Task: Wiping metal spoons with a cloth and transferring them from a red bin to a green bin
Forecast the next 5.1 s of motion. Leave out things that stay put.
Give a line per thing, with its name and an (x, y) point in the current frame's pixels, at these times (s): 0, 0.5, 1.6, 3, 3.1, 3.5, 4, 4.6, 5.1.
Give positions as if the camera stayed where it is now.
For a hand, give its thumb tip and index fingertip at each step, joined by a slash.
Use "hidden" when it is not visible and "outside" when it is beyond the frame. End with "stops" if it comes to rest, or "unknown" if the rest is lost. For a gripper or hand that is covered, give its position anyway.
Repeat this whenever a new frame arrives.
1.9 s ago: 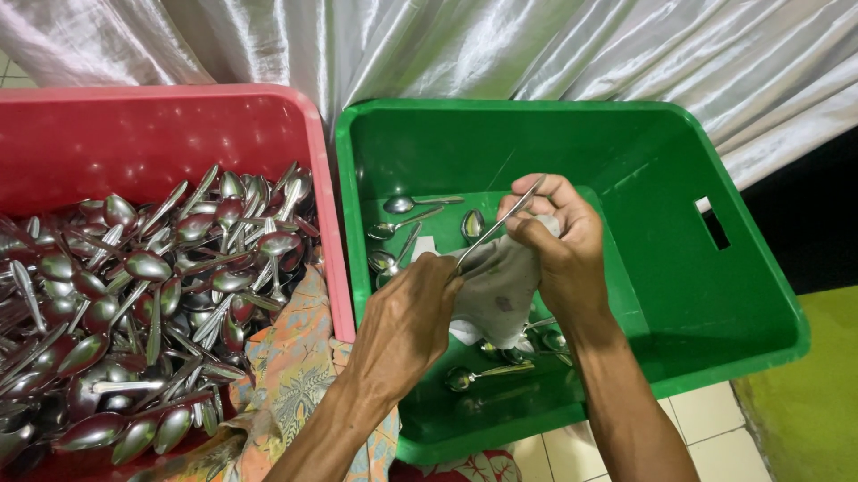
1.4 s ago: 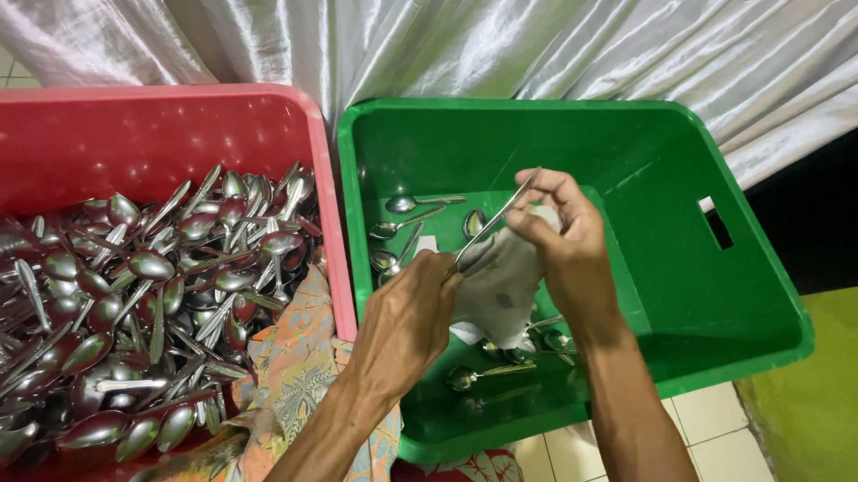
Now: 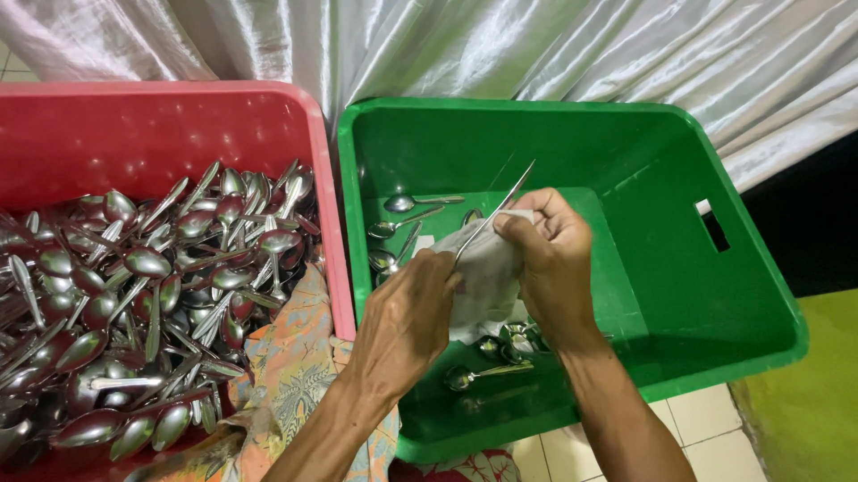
white patterned cloth: (484, 278) (483, 278) (473, 276) (534, 238) (532, 239) (524, 258) (487, 267) (516, 255) (476, 269)
metal spoon: hidden hidden hidden hidden hidden hidden (474, 228) (452, 204) (471, 220)
left hand: (457, 280)/(456, 272) (458, 279)/(459, 273) (453, 279)/(456, 267) (404, 253)/(397, 253) (405, 256)/(391, 246) (431, 214)/(420, 207) (457, 248)/(463, 256) (444, 246)/(432, 229) (466, 266)/(460, 246)
right hand: (507, 224)/(513, 216) (507, 226)/(504, 222) (490, 205)/(491, 203) (617, 151)/(622, 139) (613, 152)/(617, 145) (576, 177)/(588, 159) (518, 182)/(508, 171) (582, 172)/(581, 164) (501, 202)/(496, 197)

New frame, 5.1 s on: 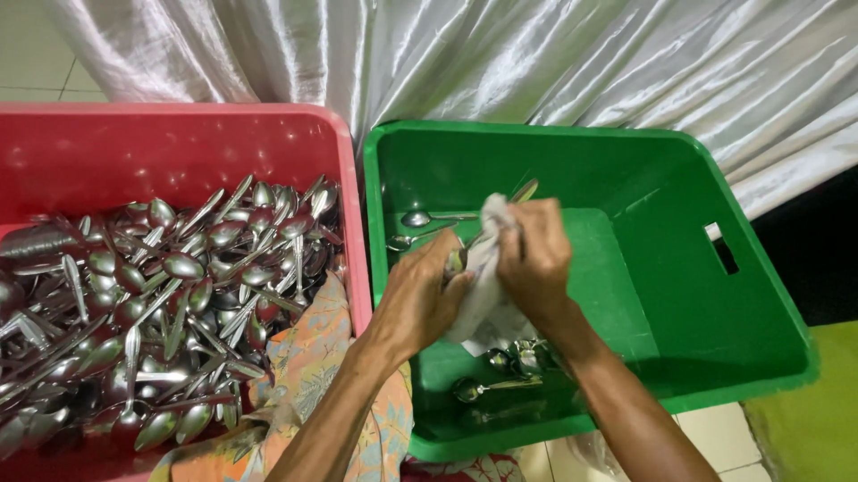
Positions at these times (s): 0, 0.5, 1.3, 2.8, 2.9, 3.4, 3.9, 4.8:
white patterned cloth: (485, 281) (536, 256) (502, 279) (503, 276) (498, 283) (513, 274) (538, 254) (552, 266)
metal spoon: (480, 234) (519, 219) (450, 184) (481, 256) (469, 250) (373, 210) hidden hidden
left hand: (474, 277)/(469, 258) (495, 286)/(478, 274) (444, 232)/(463, 228) (463, 273)/(487, 292) (459, 268)/(458, 280) (365, 240)/(368, 236) (424, 239)/(423, 241) (422, 315)/(408, 311)
right hand: (510, 218)/(506, 213) (611, 180)/(608, 182) (530, 221)/(525, 213) (536, 204)/(534, 195) (535, 211)/(536, 202) (590, 193)/(593, 182) (655, 178)/(655, 183) (628, 190)/(641, 179)

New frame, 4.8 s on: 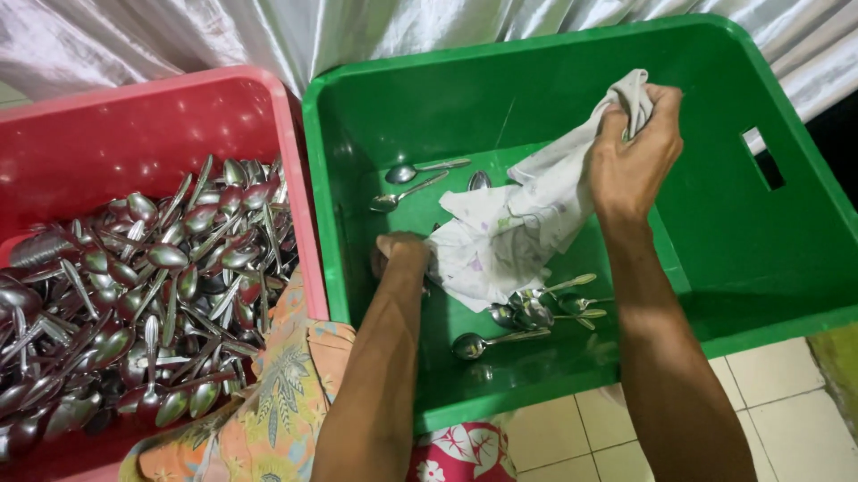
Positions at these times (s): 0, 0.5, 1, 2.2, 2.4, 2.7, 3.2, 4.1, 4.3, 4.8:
white patterned cloth: (534, 214) (530, 210) (695, 186) (445, 232) (433, 244) (472, 220) (513, 242) (471, 211) (461, 223) (449, 234)
metal spoon: hidden hidden (368, 132) (402, 202) (410, 193) (398, 171) (415, 173) (424, 155) (412, 142) (371, 135)
left hand: (420, 275)/(406, 272) (400, 164)/(395, 173) (340, 193)/(351, 178) (385, 226)/(396, 228) (380, 222)/(394, 225) (356, 206)/(380, 205) (406, 246)/(392, 225) (410, 239)/(398, 232) (408, 233)/(395, 227) (387, 213)/(391, 210)
right hand: (619, 111)/(634, 94) (648, 98)/(654, 78) (750, 56)/(762, 28) (467, 141)/(474, 131) (445, 163)/(454, 157) (515, 104)/(525, 96) (413, 200)/(416, 190) (498, 107)/(508, 99) (478, 132)/(490, 127) (451, 164)/(458, 157)

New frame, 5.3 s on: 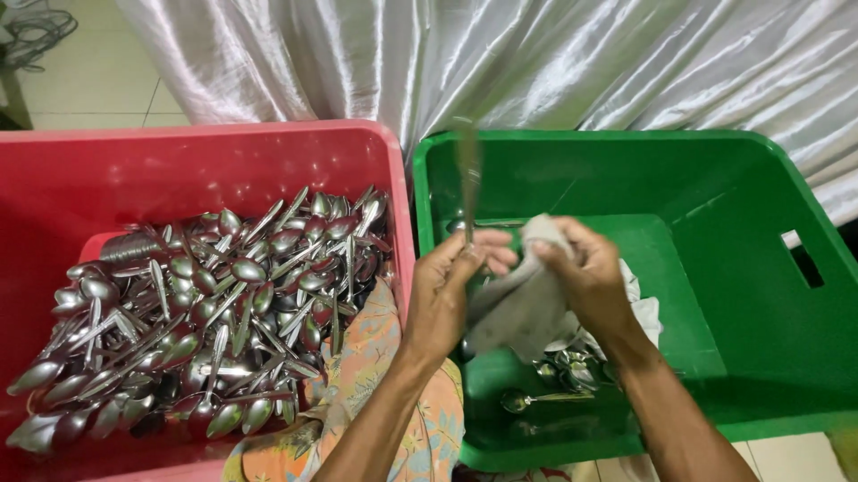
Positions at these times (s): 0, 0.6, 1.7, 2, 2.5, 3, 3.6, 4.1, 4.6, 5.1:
white patterned cloth: (526, 295) (539, 299) (543, 298) (522, 321) (553, 299) (533, 285) (549, 280) (531, 295) (550, 283) (603, 263)
metal spoon: (469, 201) (531, 224) (488, 216) (428, 216) (505, 268) (500, 260) (489, 239) (505, 265) (471, 238) hidden
left hand: (483, 251)/(510, 234) (511, 260)/(526, 277) (487, 256)/(511, 252) (448, 231)/(463, 209) (472, 277)/(488, 263) (489, 269)/(498, 275) (480, 269)/(494, 290) (495, 281)/(500, 310) (446, 264)/(476, 272) (496, 311)/(493, 301)
right hand: (535, 248)/(527, 232) (543, 251)/(558, 248) (561, 240)/(559, 221) (489, 274)/(489, 261) (553, 240)/(550, 237) (546, 235)/(551, 226) (586, 211)/(590, 198) (536, 224)/(538, 224) (610, 204)/(621, 197) (701, 182)/(710, 179)

